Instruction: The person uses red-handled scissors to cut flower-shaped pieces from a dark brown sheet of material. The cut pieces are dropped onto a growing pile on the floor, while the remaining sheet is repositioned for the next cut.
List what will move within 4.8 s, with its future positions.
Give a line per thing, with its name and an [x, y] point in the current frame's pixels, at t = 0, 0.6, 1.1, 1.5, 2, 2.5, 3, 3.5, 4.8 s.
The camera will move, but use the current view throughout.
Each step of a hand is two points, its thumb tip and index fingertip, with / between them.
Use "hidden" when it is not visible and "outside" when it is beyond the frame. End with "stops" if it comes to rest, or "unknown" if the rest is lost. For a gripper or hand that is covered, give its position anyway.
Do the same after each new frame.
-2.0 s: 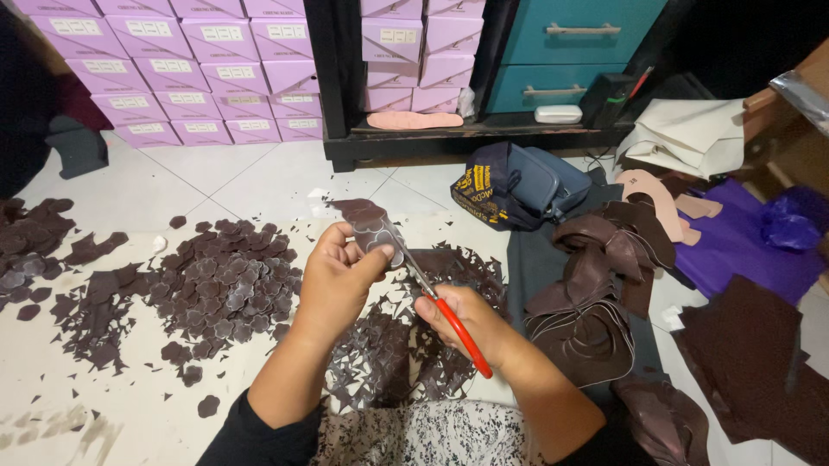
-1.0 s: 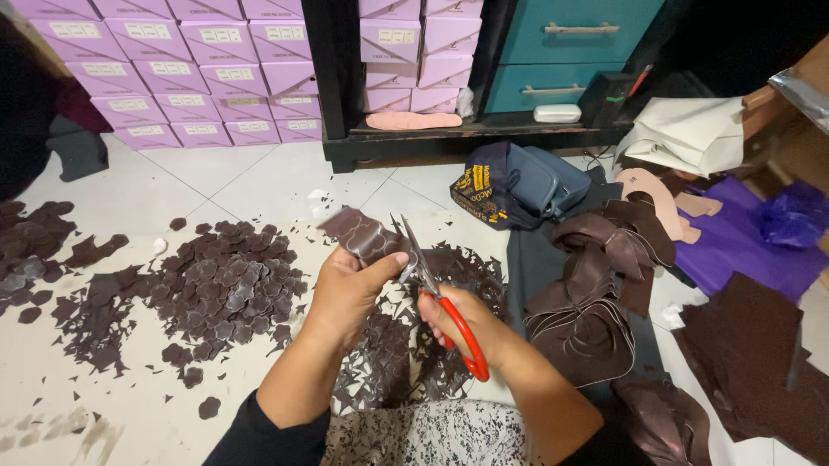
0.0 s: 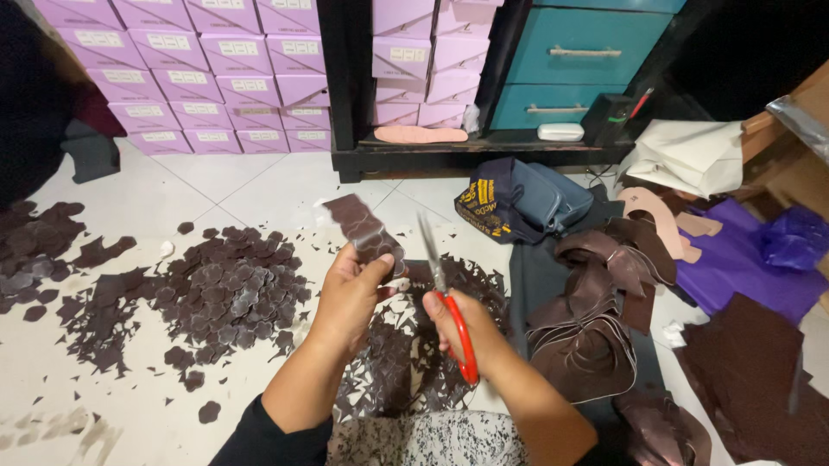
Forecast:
red-handled scissors: [446, 296] [497, 267] [502, 264] [438, 301] [433, 309] [437, 304] [439, 309] stops
dark brown strip with flower outlines: [364, 230] [457, 258] [467, 256] [386, 238] [390, 243] [399, 241] [402, 238] [403, 235] [406, 244]
left hand: [389, 261]/[388, 247] [432, 299]/[437, 300] [448, 287]/[452, 288] [386, 254]/[387, 241] [391, 256]/[390, 234] [395, 256]/[395, 232] [401, 258]/[399, 231] [402, 257]/[399, 228] [401, 265]/[381, 235]
right hand: [433, 298]/[435, 322] [462, 279]/[457, 280] [469, 269]/[475, 278] [415, 318]/[423, 331] [410, 323]/[418, 333] [417, 314]/[418, 326] [415, 320]/[420, 329] [424, 309]/[429, 331] [427, 316]/[438, 331]

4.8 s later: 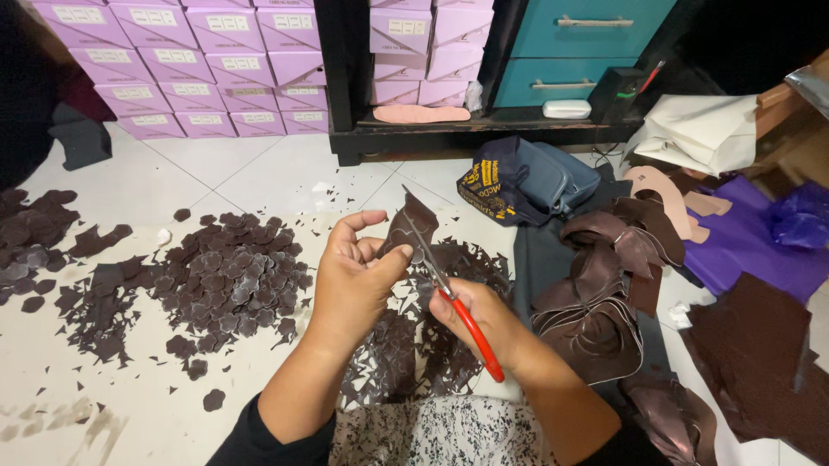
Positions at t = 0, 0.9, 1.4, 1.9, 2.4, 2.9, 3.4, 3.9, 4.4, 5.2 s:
dark brown strip with flower outlines: [409, 228] [411, 233] [410, 208] [406, 215] [411, 221] [419, 217] [419, 224] [414, 224] [418, 233] [424, 240]
left hand: [405, 250]/[383, 219] [409, 250]/[403, 245] [407, 246]/[401, 245] [404, 243]/[397, 244] [400, 245]/[396, 244] [404, 239]/[413, 239] [404, 240]/[407, 247] [400, 240]/[403, 245] [391, 239]/[394, 243] [391, 240]/[399, 245]
right hand: [432, 301]/[444, 317] [434, 301]/[446, 319] [426, 293]/[433, 315] [429, 293]/[443, 318] [427, 303]/[439, 318] [423, 286]/[424, 311] [426, 288]/[431, 312] [429, 289]/[433, 313] [425, 292]/[439, 316] [422, 293]/[429, 316]

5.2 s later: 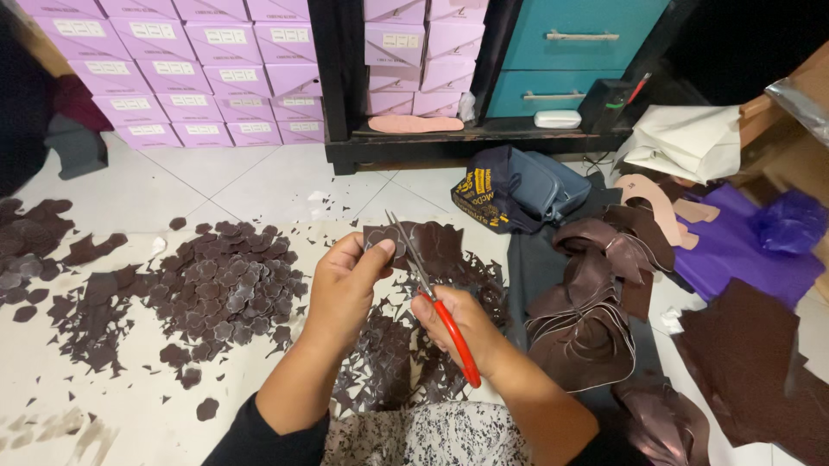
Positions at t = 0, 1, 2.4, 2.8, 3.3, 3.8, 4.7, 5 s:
dark brown strip with flower outlines: [417, 246] [426, 251] [433, 257] [428, 247] [426, 247] stops

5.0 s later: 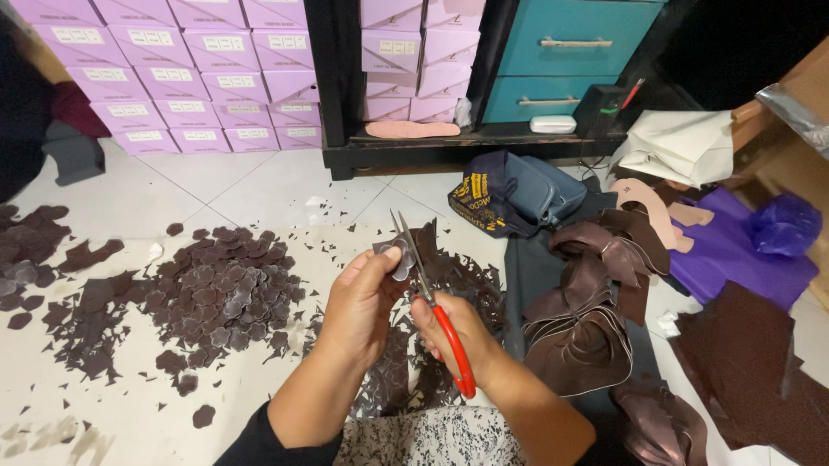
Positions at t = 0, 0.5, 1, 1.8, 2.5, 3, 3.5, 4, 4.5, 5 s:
dark brown strip with flower outlines: [418, 250] [417, 255] [404, 241] [388, 246] [395, 251] [403, 255] hidden hidden hidden hidden
left hand: [391, 253]/[390, 263] [378, 253]/[385, 257] [374, 251]/[380, 251] [377, 256]/[382, 257] [380, 250]/[381, 259] [378, 252]/[379, 259] [377, 247]/[380, 250] [390, 252]/[386, 253] [383, 246]/[381, 242] [379, 247]/[375, 249]
right hand: [418, 302]/[425, 329] [411, 309]/[417, 333] [403, 309]/[419, 338] [408, 316]/[426, 333] [409, 310]/[415, 339] [413, 305]/[422, 337] [416, 300]/[426, 333] [415, 305]/[423, 333] [415, 300]/[422, 333] [405, 309]/[414, 338]

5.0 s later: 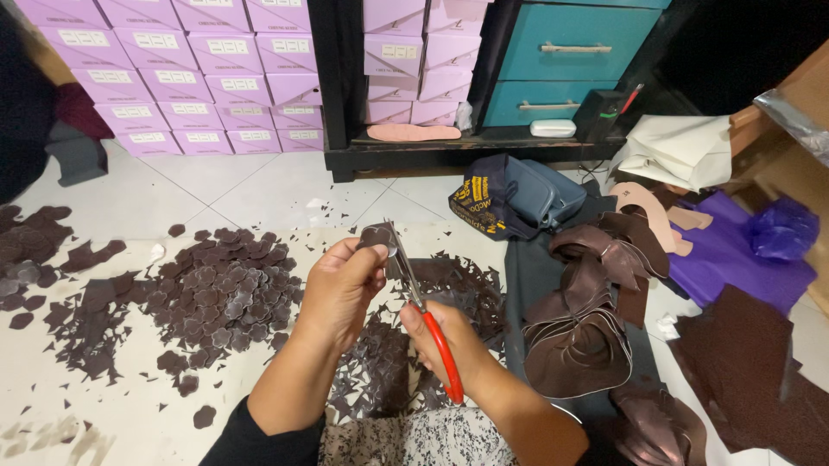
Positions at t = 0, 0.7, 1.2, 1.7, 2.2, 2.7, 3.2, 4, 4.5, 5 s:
small brown flower-shaped piece: [377, 241] [382, 245] [386, 248] [380, 248] [390, 253] [394, 247] [389, 254] [387, 256] [387, 250] [381, 250]
left hand: [382, 249]/[377, 250] [386, 253]/[390, 258] [392, 255]/[395, 260] [387, 256]/[391, 262] [389, 254]/[388, 254] [395, 252]/[392, 255] [386, 256]/[393, 256] [386, 250]/[394, 254] [391, 248]/[394, 251] [383, 249]/[386, 251]

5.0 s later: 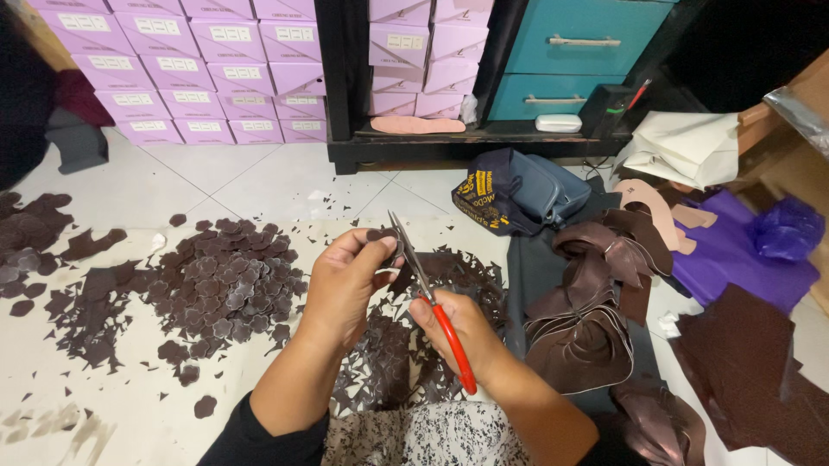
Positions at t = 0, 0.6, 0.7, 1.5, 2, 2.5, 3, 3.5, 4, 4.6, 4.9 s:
red-handled scissors: [433, 302] [435, 303] [435, 304] [432, 305] [462, 291] [491, 260] [472, 267] [485, 259] [452, 278] [441, 294] [443, 290]
dark brown strip with flower outlines: hidden hidden hidden hidden hidden [439, 296] [437, 302] [430, 282] [385, 263] [400, 253] [406, 257]
small brown flower-shaped piece: [385, 243] [384, 242] [384, 242] [390, 253] [380, 251] [410, 249] hidden hidden hidden hidden hidden
left hand: [387, 242]/[389, 244] [393, 246]/[387, 232] [392, 246]/[384, 233] [389, 251]/[399, 256] [374, 248]/[380, 258] [407, 239]/[419, 246] [269, 231]/[238, 242] [426, 280]/[433, 273] [388, 240]/[395, 233] [398, 235]/[406, 237] [407, 238]/[414, 243]
right hand: [416, 301]/[428, 329] [417, 305]/[428, 327] [417, 306]/[429, 328] [420, 305]/[411, 324] [429, 298]/[444, 305] [456, 284]/[468, 280] [447, 289]/[456, 284] [444, 275]/[459, 270] [420, 299]/[433, 299] [412, 311]/[423, 311] [422, 300]/[428, 312]

